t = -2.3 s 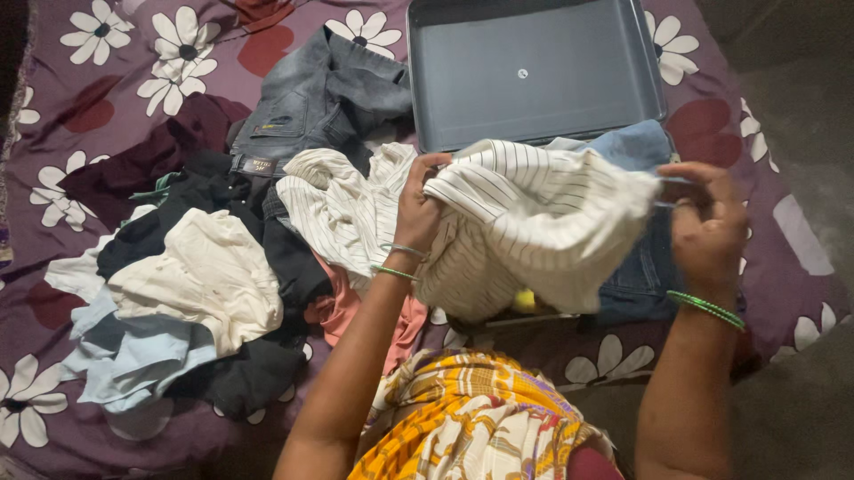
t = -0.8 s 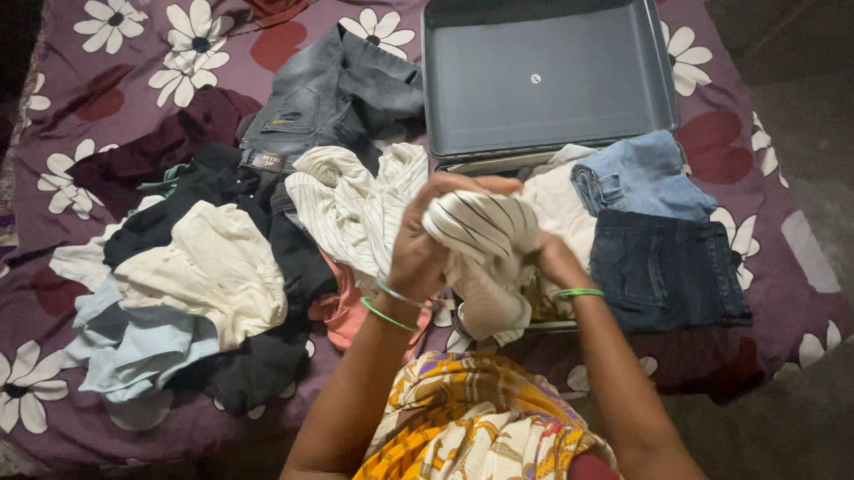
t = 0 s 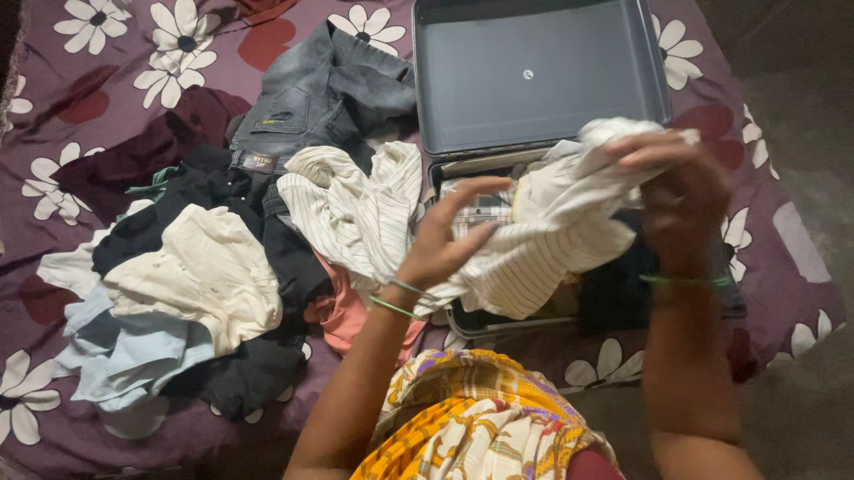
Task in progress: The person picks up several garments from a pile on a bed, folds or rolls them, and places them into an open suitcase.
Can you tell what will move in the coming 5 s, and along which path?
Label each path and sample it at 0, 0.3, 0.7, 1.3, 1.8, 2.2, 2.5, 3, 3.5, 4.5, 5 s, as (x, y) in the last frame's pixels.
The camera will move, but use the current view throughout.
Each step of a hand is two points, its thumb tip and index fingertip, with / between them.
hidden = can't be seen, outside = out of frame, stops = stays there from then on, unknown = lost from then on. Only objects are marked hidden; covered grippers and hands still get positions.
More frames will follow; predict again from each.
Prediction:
white pinstriped garment: (554, 227) (548, 229) (574, 234) (540, 200) (526, 224) (510, 217) (559, 142) (560, 185) (490, 204) (524, 216) (441, 230)
left hand: (495, 229)/(503, 186) (533, 252)/(534, 224) (493, 234)/(493, 223) (392, 85)/(391, 76) (455, 89)/(464, 53) (513, 132)/(536, 114) (488, 206)/(494, 174) (488, 244)/(496, 218) (486, 216)/(491, 191) (489, 266)/(470, 215) (387, 236)/(379, 213)
right hand: (633, 157)/(631, 154) (601, 179)/(600, 168) (719, 156)/(737, 142) (738, 181)/(728, 162) (691, 119)/(704, 102) (550, 172)/(546, 144) (638, 92)/(680, 62) (693, 72)/(709, 48) (592, 204)/(605, 162) (540, 203)/(567, 198) (480, 235)/(486, 201)

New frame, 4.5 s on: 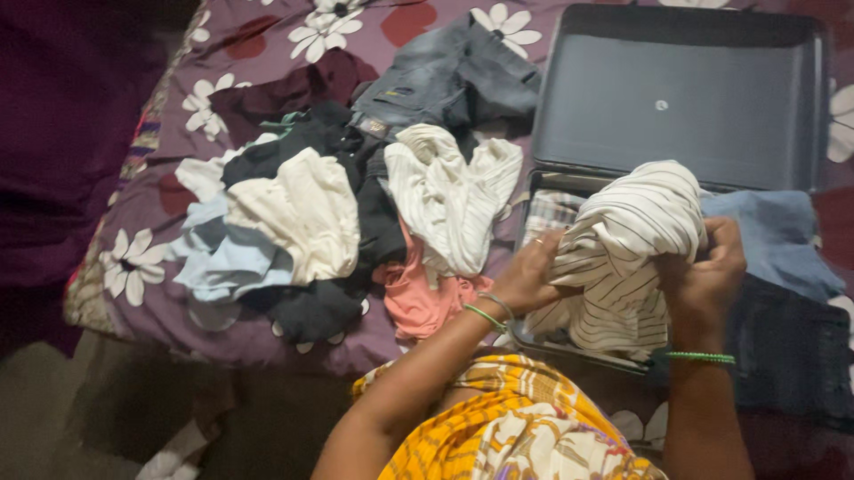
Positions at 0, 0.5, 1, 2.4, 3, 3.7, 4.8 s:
white pinstriped garment: (627, 247) (521, 239) (467, 236) (324, 234) (333, 216) (354, 241) (384, 288)
left hand: (569, 287)/(566, 231) (476, 228)/(476, 204) (426, 224)/(410, 191) (280, 232)/(269, 216) (286, 221)/(275, 200) (315, 255)/(307, 235) (398, 329)/(398, 307)
right hand: (655, 238)/(684, 241) (577, 252)/(591, 221) (586, 221)/(586, 221) (378, 201)/(380, 198) (380, 191)/(382, 186) (392, 228)/(386, 220) (436, 296)/(437, 290)

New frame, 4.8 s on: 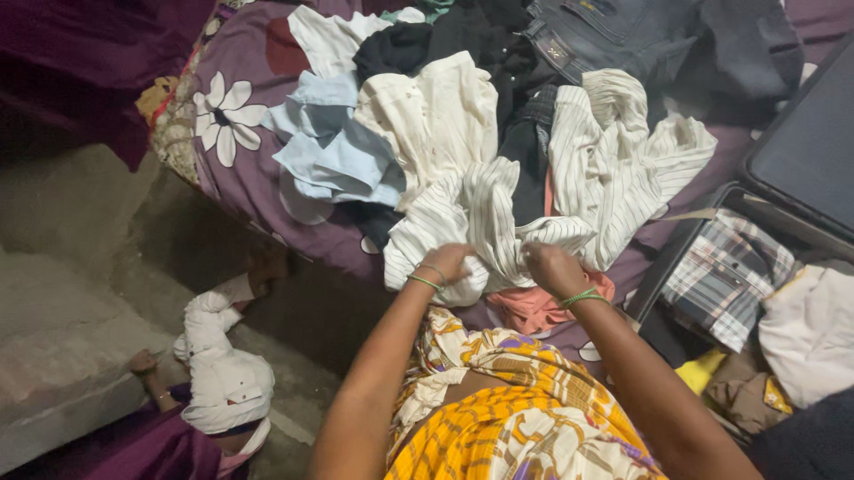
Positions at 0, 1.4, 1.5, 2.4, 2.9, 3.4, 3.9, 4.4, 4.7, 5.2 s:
white pinstriped garment: (474, 233) (467, 246) (466, 246) (468, 251) (454, 234) (451, 229) (446, 236) stops
white and yellow shirt: (809, 333) (809, 333) (809, 333) (809, 333) (809, 333) (809, 333) (809, 333) (809, 333) (809, 333) (853, 298)
left hand: (468, 275)/(474, 252) (478, 249)/(485, 238) (475, 252)/(484, 237) (486, 255)/(500, 227) (514, 277)/(527, 242) (568, 282)/(589, 249) (660, 305)/(698, 277) (726, 327)/(775, 304) (724, 335)/(771, 312) (728, 342)/(771, 316)
right hand: (524, 260)/(525, 253) (540, 280)/(522, 261) (540, 282)/(522, 262) (545, 280)/(542, 255) (526, 289)/(537, 249) (589, 287)/(592, 255) (682, 322)/(706, 290) (772, 344)/(795, 317) (788, 345)/(812, 325) (823, 336)/(820, 332)

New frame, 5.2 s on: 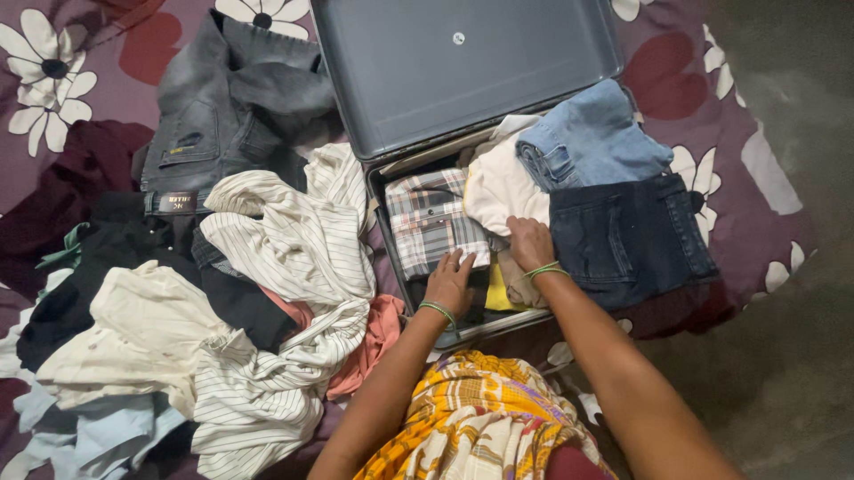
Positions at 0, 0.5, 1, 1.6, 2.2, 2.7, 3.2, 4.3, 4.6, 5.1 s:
white and yellow shirt: (504, 189) (508, 186) (486, 259) (474, 301) (469, 318) (467, 315) (472, 311) (474, 316) (478, 307) (477, 289)
left hand: (471, 293)/(473, 253) (467, 285)/(455, 247) (455, 291)/(436, 258) (439, 296)/(439, 281) (446, 300)/(460, 290) (450, 296)/(462, 289) (446, 303)/(459, 282) (452, 305)/(459, 283) (449, 308)/(458, 285) (423, 302)/(426, 277)
right hand: (514, 230)/(511, 228) (518, 227)/(511, 216) (478, 303)/(469, 289) (476, 314)/(469, 298) (531, 271)/(527, 256) (491, 327)/(487, 289) (514, 299)/(511, 284) (526, 305)/(508, 277) (523, 306)/(518, 286) (623, 239)/(618, 235)

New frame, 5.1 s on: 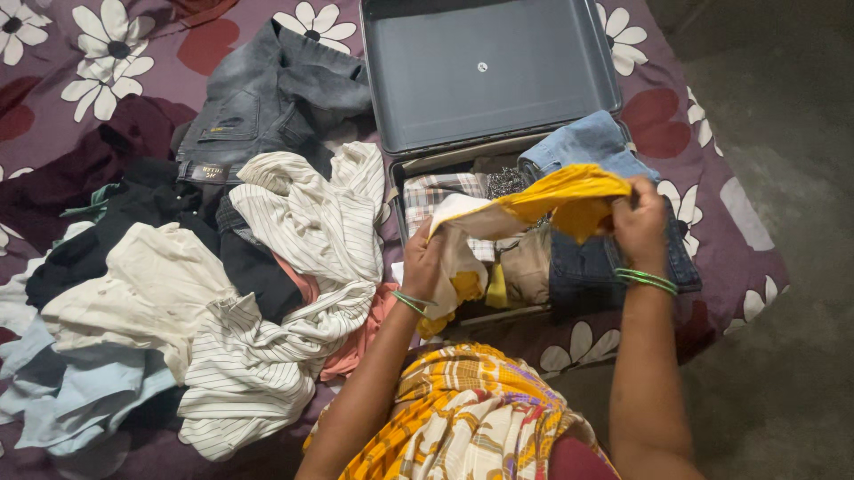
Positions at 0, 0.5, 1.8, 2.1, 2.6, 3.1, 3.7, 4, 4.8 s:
white and yellow shirt: (487, 233) (535, 226) (560, 232) (559, 219) (521, 164) (522, 217) (498, 251) (487, 252) (481, 275)
left hand: (442, 232)/(446, 214) (461, 226)/(464, 210) (416, 217)/(419, 188) (372, 195)/(372, 180) (345, 132)/(351, 121) (400, 235)/(408, 214) (456, 320)/(458, 307) (451, 320)/(456, 309) (457, 303)/(460, 289)
right hand: (613, 189)/(609, 188) (707, 159)/(695, 161) outside outside outside (709, 173)/(717, 163) (557, 214)/(554, 193) (520, 246)/(518, 242) (512, 250)/(507, 241)

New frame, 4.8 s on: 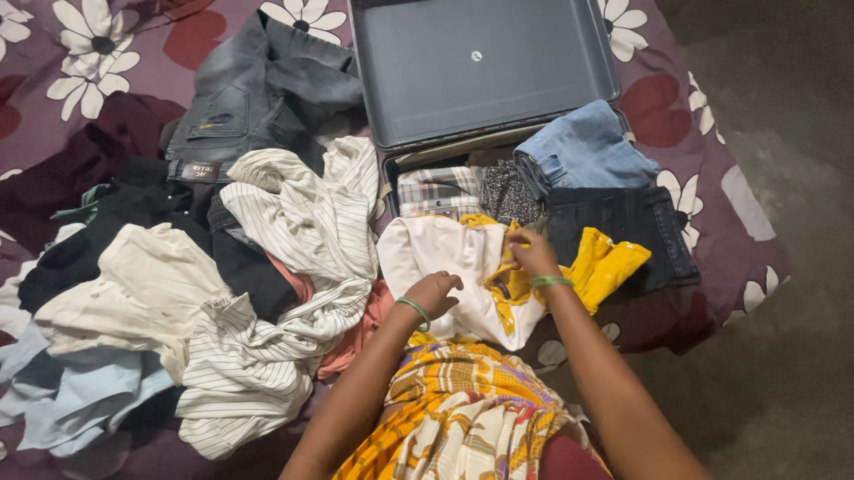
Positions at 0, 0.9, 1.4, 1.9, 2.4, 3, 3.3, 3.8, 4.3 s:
white and yellow shirt: (480, 273) (485, 298) (509, 276) (494, 262) (492, 276) (498, 259) (482, 260) (499, 289) (496, 285)
left hand: (455, 303)/(459, 289) (459, 266)/(464, 264) (474, 254)/(483, 250) (459, 199)/(462, 193) (484, 212)/(479, 201) (401, 203)/(398, 179) (396, 202)/(392, 173) (484, 263)/(483, 214) (495, 245)/(507, 217)
right hand: (511, 248)/(507, 239) (476, 312)/(469, 304) (600, 252)/(588, 240) (566, 248)/(565, 224) (542, 228)/(520, 214) (586, 191)/(585, 179) (546, 232)/(544, 212) (510, 241)/(505, 228) (503, 265)/(493, 216)

